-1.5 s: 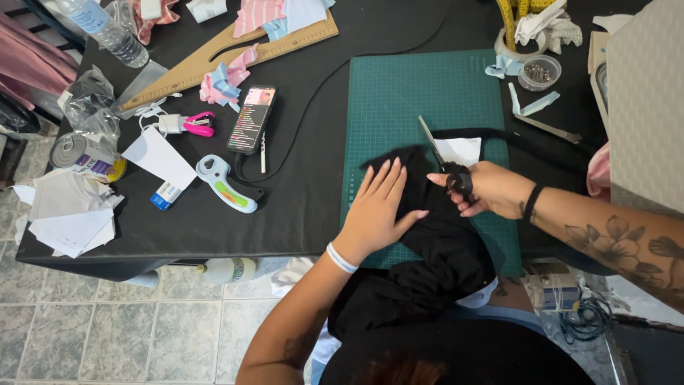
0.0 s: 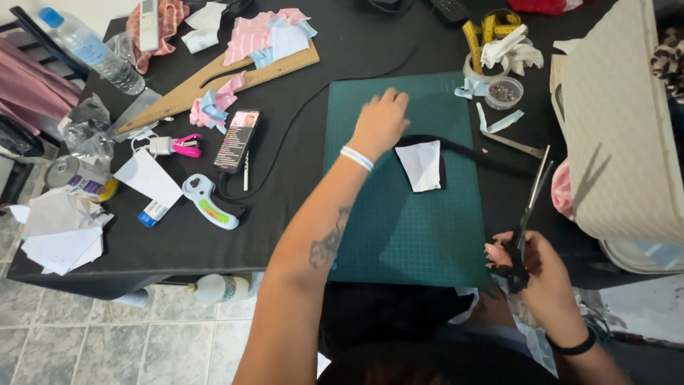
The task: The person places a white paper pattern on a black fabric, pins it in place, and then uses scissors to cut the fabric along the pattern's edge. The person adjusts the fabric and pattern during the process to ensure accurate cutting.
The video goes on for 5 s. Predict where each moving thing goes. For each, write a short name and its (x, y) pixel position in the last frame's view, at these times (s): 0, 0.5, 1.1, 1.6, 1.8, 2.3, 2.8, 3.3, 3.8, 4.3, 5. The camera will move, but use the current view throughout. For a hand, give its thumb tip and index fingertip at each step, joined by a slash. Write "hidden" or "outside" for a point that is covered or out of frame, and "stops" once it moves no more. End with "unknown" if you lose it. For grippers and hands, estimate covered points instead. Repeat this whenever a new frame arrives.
black-handled scissors: (524, 227) (535, 209) (431, 126) (476, 155) (469, 177) (472, 176) (520, 219) (475, 269) (467, 270) (474, 272) (454, 272)
black fabric piece with pinned white paper pattern: (421, 165) (410, 175) (412, 176) (394, 171) (395, 171) (395, 174) (402, 181) stops
left hand: (412, 124)/(408, 110) (409, 214)/(412, 191) (404, 197)/(381, 184) (372, 163)/(370, 144) (386, 155)/(383, 141) (377, 179)/(373, 154) (385, 189)/(377, 169) (398, 204)/(408, 177) (371, 206)/(381, 194) (368, 204)/(382, 194) (354, 214)/(387, 199)
right hand: (491, 250)/(497, 244) (501, 228)/(510, 220) (444, 152)/(454, 140) (452, 182)/(475, 175) (463, 208)/(491, 192) (470, 199)/(495, 189) (491, 237)/(506, 242) (478, 288)/(473, 316) (477, 288)/(459, 315) (478, 289)/(461, 316) (460, 285)/(445, 318)

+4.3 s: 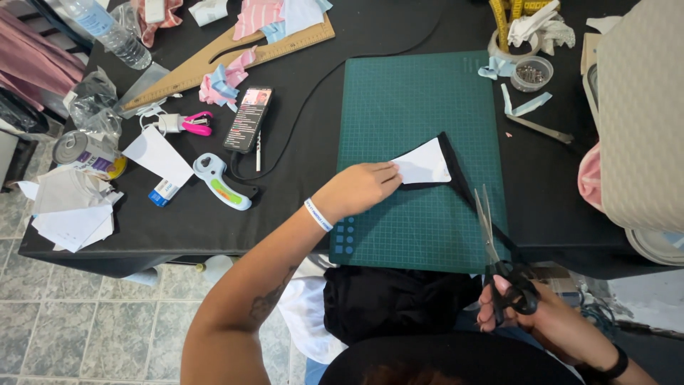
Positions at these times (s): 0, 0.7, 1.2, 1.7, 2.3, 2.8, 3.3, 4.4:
black-handled scissors: (495, 258) (476, 257) (473, 247) (462, 241) (467, 234) (485, 230) stops
left hand: (384, 186)/(400, 176) (371, 196)/(406, 182) (438, 198)/(447, 170) stops
right hand: (499, 275)/(480, 302) (482, 271)/(465, 303) (471, 256)/(462, 283) (454, 247)/(447, 276) (460, 244)/(461, 274) (471, 246)/(491, 273) (478, 249)/(496, 272) (478, 246)/(500, 273)

